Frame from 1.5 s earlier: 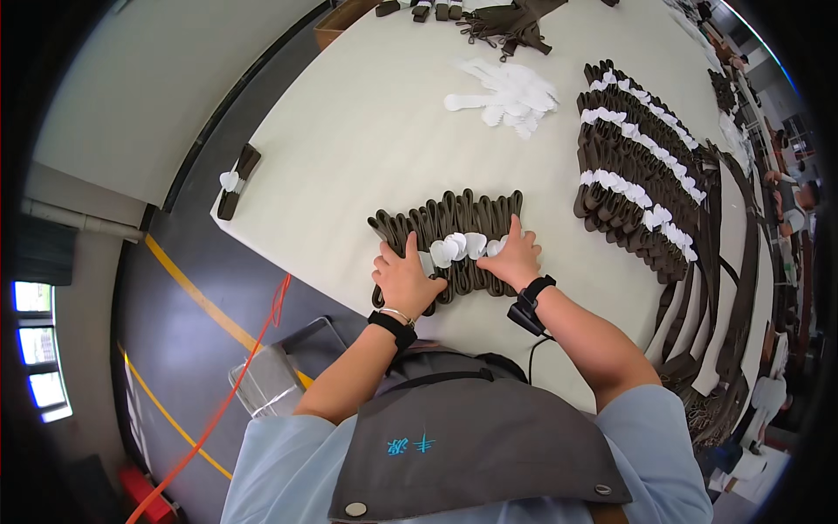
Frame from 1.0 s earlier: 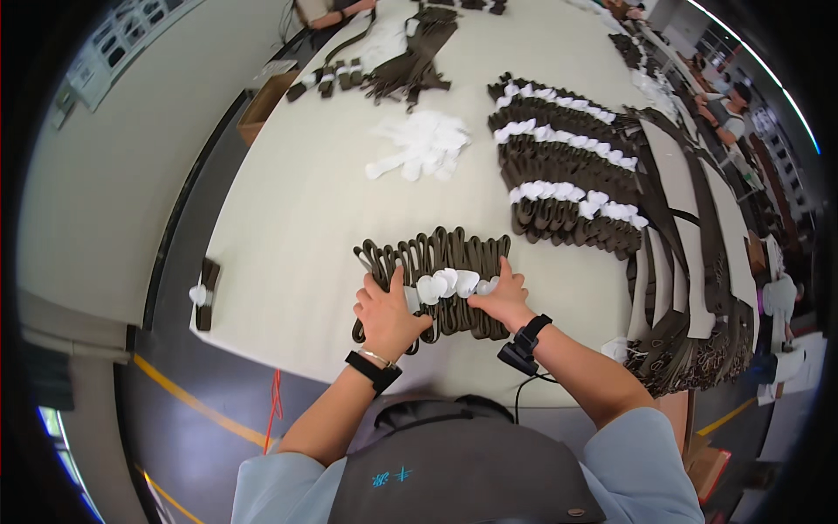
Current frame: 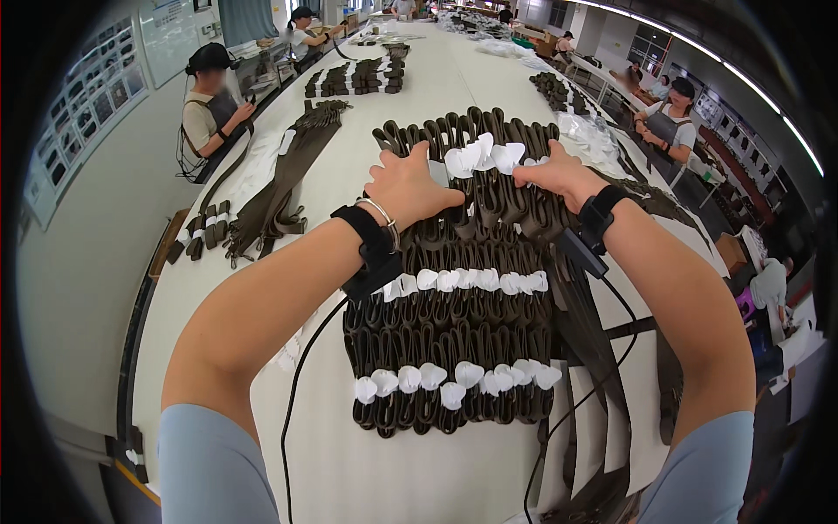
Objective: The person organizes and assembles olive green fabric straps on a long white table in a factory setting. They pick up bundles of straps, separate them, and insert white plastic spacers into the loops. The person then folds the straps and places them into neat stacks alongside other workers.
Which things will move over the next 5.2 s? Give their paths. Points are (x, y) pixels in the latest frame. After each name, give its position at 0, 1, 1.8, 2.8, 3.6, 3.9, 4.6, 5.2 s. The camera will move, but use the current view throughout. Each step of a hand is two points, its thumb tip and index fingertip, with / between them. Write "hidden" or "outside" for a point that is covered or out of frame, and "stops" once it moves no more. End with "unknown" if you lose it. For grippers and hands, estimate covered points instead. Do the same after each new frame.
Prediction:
row of folded olive straps with white wraps: (471, 160) (446, 203) (458, 194) stops
left hand: (453, 204)/(420, 148) (420, 214)/(399, 184) (332, 474)/(325, 446) outside/(482, 495) (437, 489)/(451, 471) (426, 516)/(437, 498) outside (592, 508)/(585, 501)
right hand: (520, 181)/(558, 148) (495, 206)/(515, 184) outside outside outside outside (700, 488)/(694, 494) (741, 392)/(739, 394)

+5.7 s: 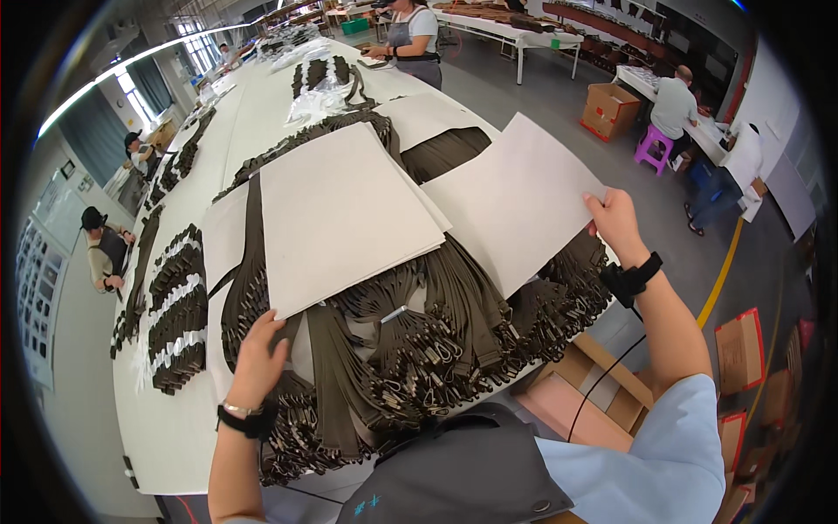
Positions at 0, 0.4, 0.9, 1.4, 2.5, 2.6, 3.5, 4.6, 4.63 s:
off-white paper sheet: (517, 199) (518, 189) (529, 180) (529, 164) (390, 37) (342, 77) (324, 214) (337, 210) (337, 210)
left hand: (282, 344)/(280, 324) (309, 331)/(305, 297) (316, 329)/(314, 298) (325, 330)/(320, 299) (315, 327)/(301, 299) (304, 327)/(290, 303) (284, 301)/(274, 291) (333, 295)/(321, 265) (338, 295)/(327, 263)
right hand: (586, 196)/(590, 210) (588, 199)/(583, 210) (610, 194)/(606, 205) (626, 167)/(625, 178) (525, 93)/(518, 73) (463, 130)/(442, 110) (441, 227)/(421, 222) (439, 272)/(461, 240) (438, 271)/(461, 239)

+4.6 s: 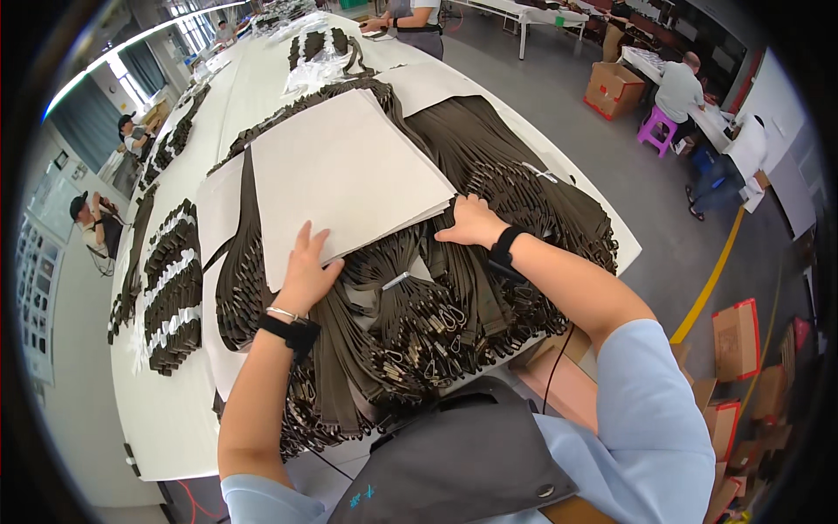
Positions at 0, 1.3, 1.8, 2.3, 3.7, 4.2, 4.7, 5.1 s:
tied bundle of long olive straps: (495, 162) (477, 146) outside hidden outside outside (214, 456) (163, 449)
left hand: (336, 263)/(325, 231) (361, 267)/(350, 235) (361, 266)/(349, 236) (354, 258)/(346, 227) outside outside (159, 517)/(156, 509) (116, 481)/(119, 477)
right hand: (440, 238)/(463, 206) (508, 152)/(516, 141) unknown

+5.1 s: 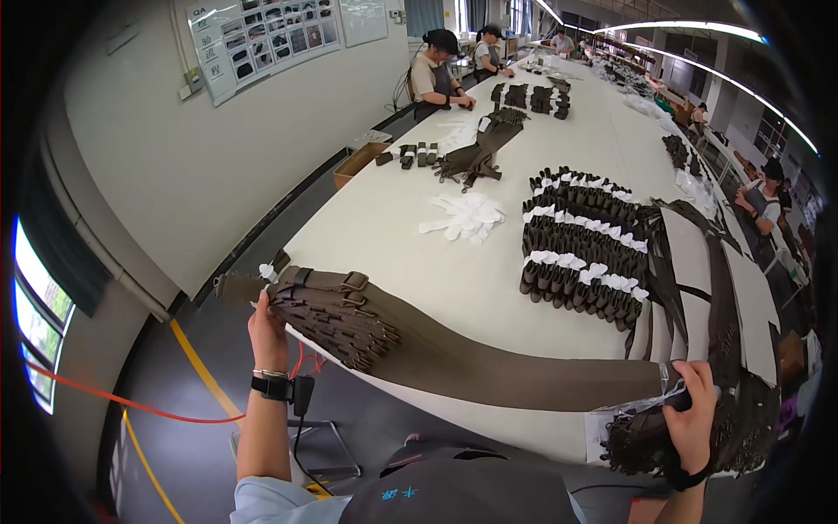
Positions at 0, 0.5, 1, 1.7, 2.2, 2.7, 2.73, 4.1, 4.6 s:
tied bundle of long olive straps: (465, 364) (425, 311) (464, 291) stops
tied bundle of long olive straps: (724, 314) (724, 314) (724, 314) (724, 314) (722, 322) (717, 307) (717, 307) (712, 413) (697, 380)
left hand: (259, 297)/(273, 298) (327, 237)/(313, 239) (341, 278)/(339, 259) (425, 305)/(426, 300) (525, 371)/(530, 368) (539, 379)/(543, 375) (540, 376)/(545, 374) (716, 241)/(719, 256) (733, 191)/(735, 203)
right hand: (673, 405)/(680, 366) (595, 339)/(586, 309) (548, 400)/(552, 376) (637, 428)/(643, 420) (713, 393)/(722, 396) (722, 331)/(713, 334) (723, 328)/(713, 331) outside outside

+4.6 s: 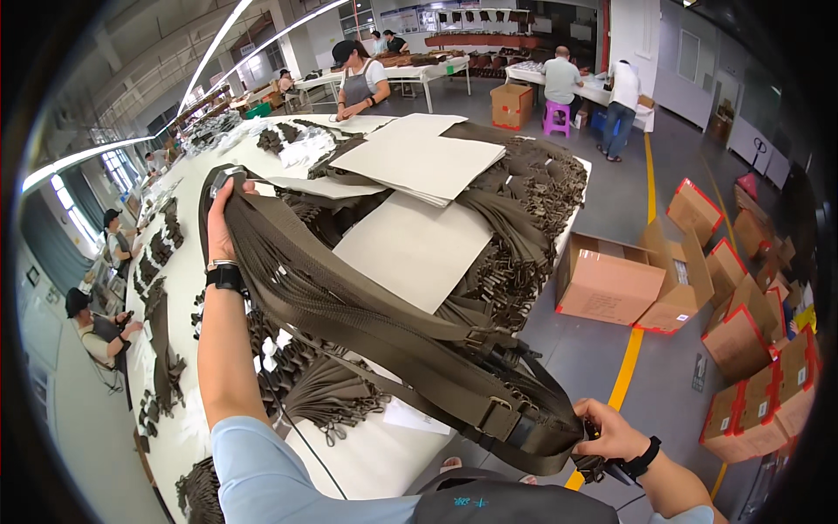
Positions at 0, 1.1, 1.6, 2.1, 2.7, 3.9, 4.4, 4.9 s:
tied bundle of long olive straps: (386, 327) (364, 385) (310, 353) (291, 409) (511, 407) (693, 521) hidden hidden
left hand: (227, 182)/(243, 183) (338, 267)/(337, 273) (212, 252)/(221, 246) (152, 322)/(167, 302) (313, 263)/(362, 216) (761, 419)/(755, 430) unknown
right hand: (572, 452)/(570, 422) (503, 473)/(508, 447) (492, 467)/(496, 439) (492, 481)/(488, 455) (604, 498)/(614, 478) outside outside unknown

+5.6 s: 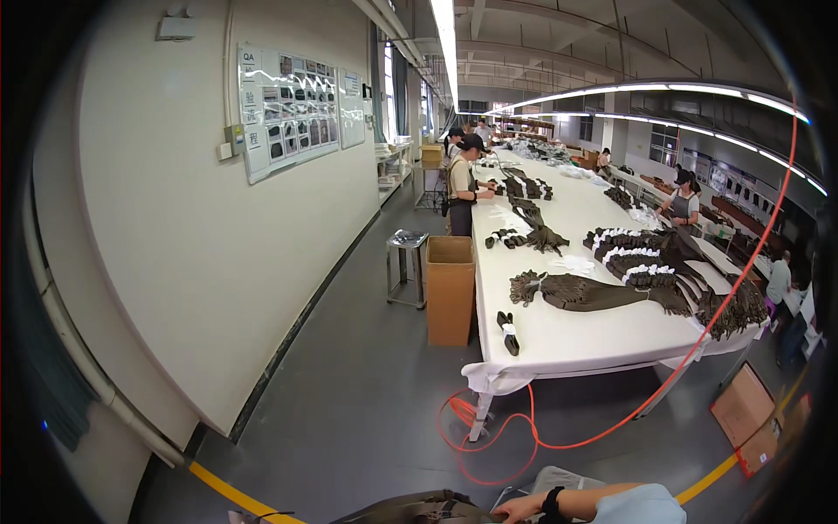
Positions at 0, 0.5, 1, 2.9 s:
tied bundle of long olive straps: (399, 508) (343, 403) (317, 310) (387, 198)
left hand: (243, 523)/(252, 520) (258, 398)/(260, 402) (279, 289)/(281, 294) (366, 195)/(366, 198)
right hand: outside (421, 442)/(420, 440) (378, 347)/(381, 350) (398, 202)/(401, 205)

